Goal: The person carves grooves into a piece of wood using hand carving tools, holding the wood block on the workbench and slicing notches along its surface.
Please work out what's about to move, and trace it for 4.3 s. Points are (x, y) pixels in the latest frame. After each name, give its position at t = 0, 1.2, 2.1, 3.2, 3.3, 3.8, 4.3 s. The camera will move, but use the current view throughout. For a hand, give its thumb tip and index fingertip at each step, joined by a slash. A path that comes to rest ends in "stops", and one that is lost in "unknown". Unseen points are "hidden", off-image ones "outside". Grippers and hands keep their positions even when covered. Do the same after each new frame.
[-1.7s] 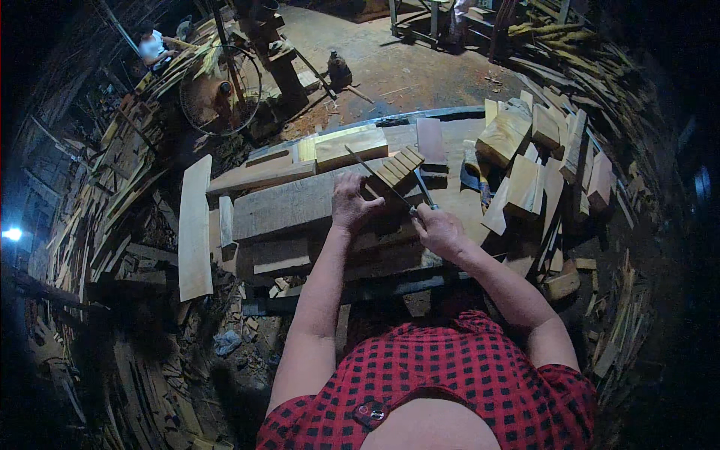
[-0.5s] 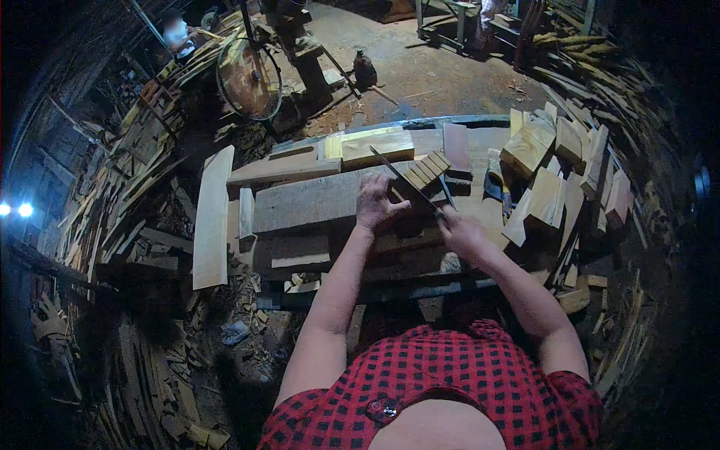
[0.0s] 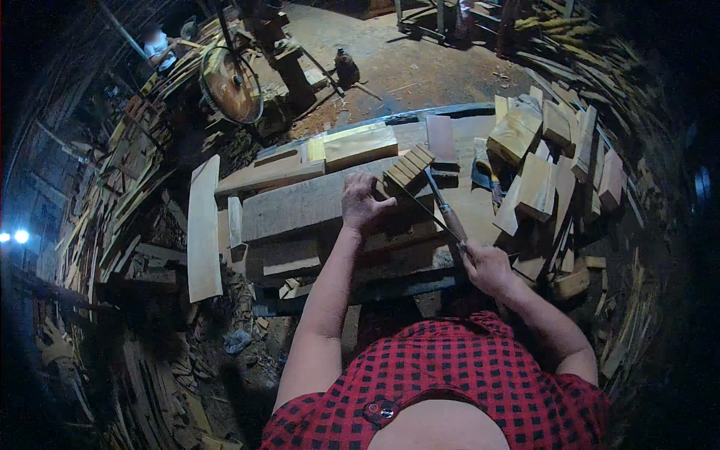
long metal file: (425, 211) (402, 183) (420, 216) (469, 181) (463, 178) (469, 194) (464, 188)
left hand: (396, 201)/(376, 185) (386, 200)/(369, 183) (386, 202)/(371, 185) (381, 204)/(361, 190) (380, 203)/(360, 186) (380, 198)/(358, 170) (496, 285)/(499, 243)
right hand: (460, 251)/(463, 244) (433, 229)/(442, 225) (452, 256)/(458, 251) (469, 217)/(476, 206) (466, 223)/(477, 204) (463, 233)/(466, 217) (472, 217)/(466, 214)

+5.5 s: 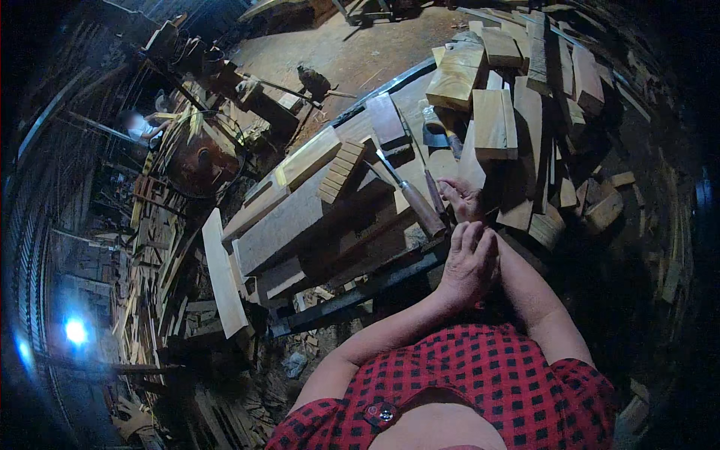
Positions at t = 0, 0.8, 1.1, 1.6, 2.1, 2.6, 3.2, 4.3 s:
left hand: (493, 256)/(489, 227) (494, 256)/(489, 225) (494, 257)/(490, 227) (495, 261)/(496, 231) (495, 263)/(493, 231) (494, 263)/(492, 235) (489, 256)/(486, 227) (406, 215)/(391, 187)

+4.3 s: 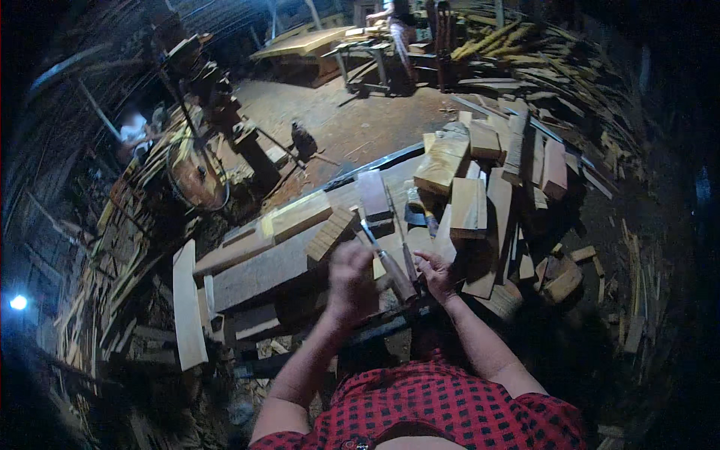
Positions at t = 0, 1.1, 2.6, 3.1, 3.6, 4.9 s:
long metal file: (399, 231) (399, 226) (409, 218) (403, 213) (358, 206) (361, 228)
left hand: (385, 279)/(376, 253) (328, 259)/(307, 244) (294, 240)/(311, 243) (323, 255)/(306, 245) (331, 252)/(314, 239) (332, 246)/(316, 237)
right hand: (416, 261)/(414, 253) (410, 264)/(416, 248) (410, 257)/(414, 254) (410, 253)/(412, 253) (383, 240)/(386, 242) (386, 258)/(395, 252)

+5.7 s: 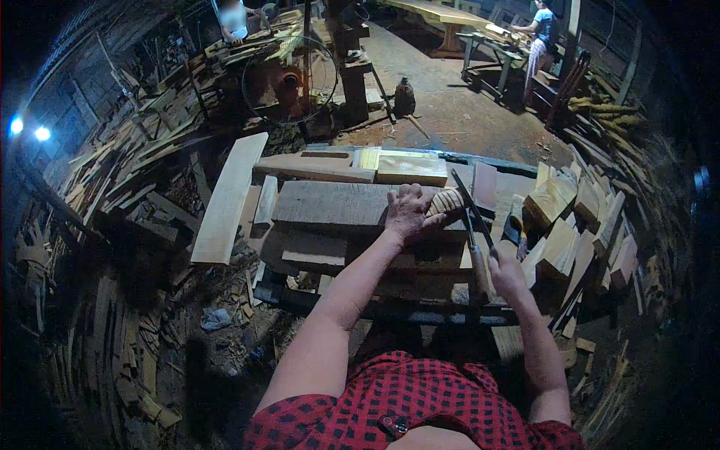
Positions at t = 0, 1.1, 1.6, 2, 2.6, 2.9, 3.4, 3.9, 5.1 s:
long metal file: (475, 214) (456, 184) (465, 201) (481, 244) (481, 243) (461, 192) (479, 234) (475, 226) (467, 198)
right hand: (490, 257)/(492, 255) (472, 220)/(476, 222) (477, 238)/(480, 236) (493, 295)/(496, 291) (491, 290)/(494, 287) (475, 229)/(476, 230) (492, 278)/(493, 273) (490, 271)/(490, 265) (481, 240)/(486, 242)

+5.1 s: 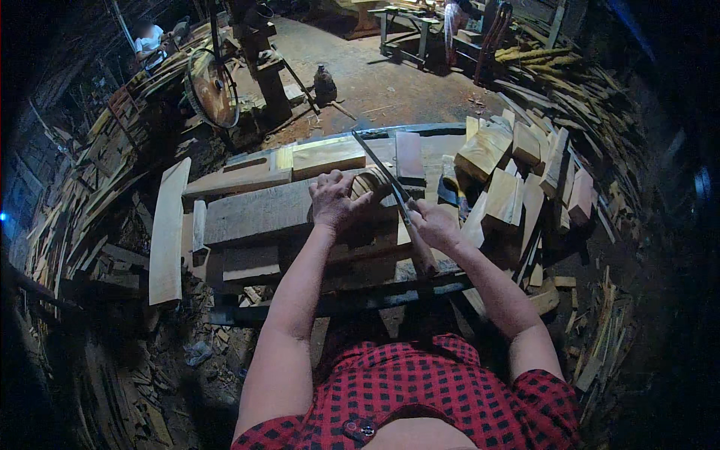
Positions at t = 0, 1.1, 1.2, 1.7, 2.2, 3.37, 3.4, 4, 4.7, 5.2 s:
long metal file: (385, 172) (410, 217) (405, 204) (397, 196) (377, 164) (429, 206) (422, 199) (377, 173) (374, 168) (404, 207)
right hand: (410, 211)/(417, 211) (438, 262)/(438, 255) (431, 249)/(431, 242) (421, 238)/(423, 235) (399, 199)/(403, 199) (455, 267)/(455, 264) (450, 256)/(450, 253) (402, 212)/(408, 210) (399, 205)/(403, 206) (430, 248)/(434, 244)

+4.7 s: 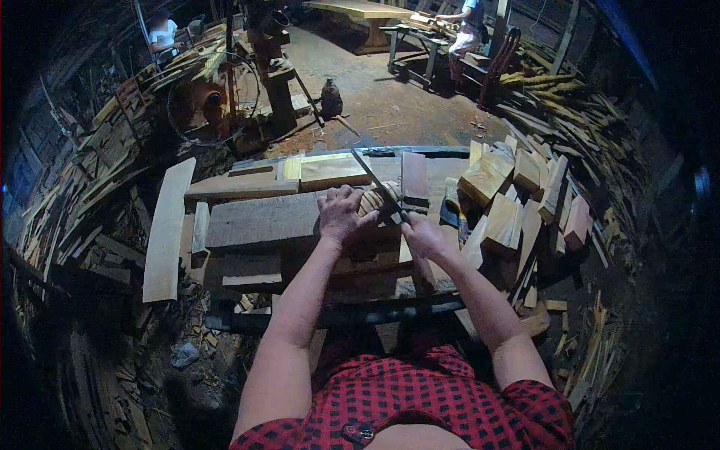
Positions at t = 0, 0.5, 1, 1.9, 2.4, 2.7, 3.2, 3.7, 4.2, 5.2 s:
long metal file: (381, 187) (408, 226) (413, 234) (377, 190) (386, 209) (407, 234) (401, 227) (376, 192) (427, 221) (383, 214)
right hand: (403, 225)/(407, 225) (431, 267)/(434, 264) (436, 277)/(437, 273) (398, 231)/(405, 228) (411, 250)/(416, 248) (432, 275)/(435, 273) (422, 266)/(424, 262) (404, 232)/(408, 232) (450, 275)/(451, 271) (411, 260)/(415, 255)

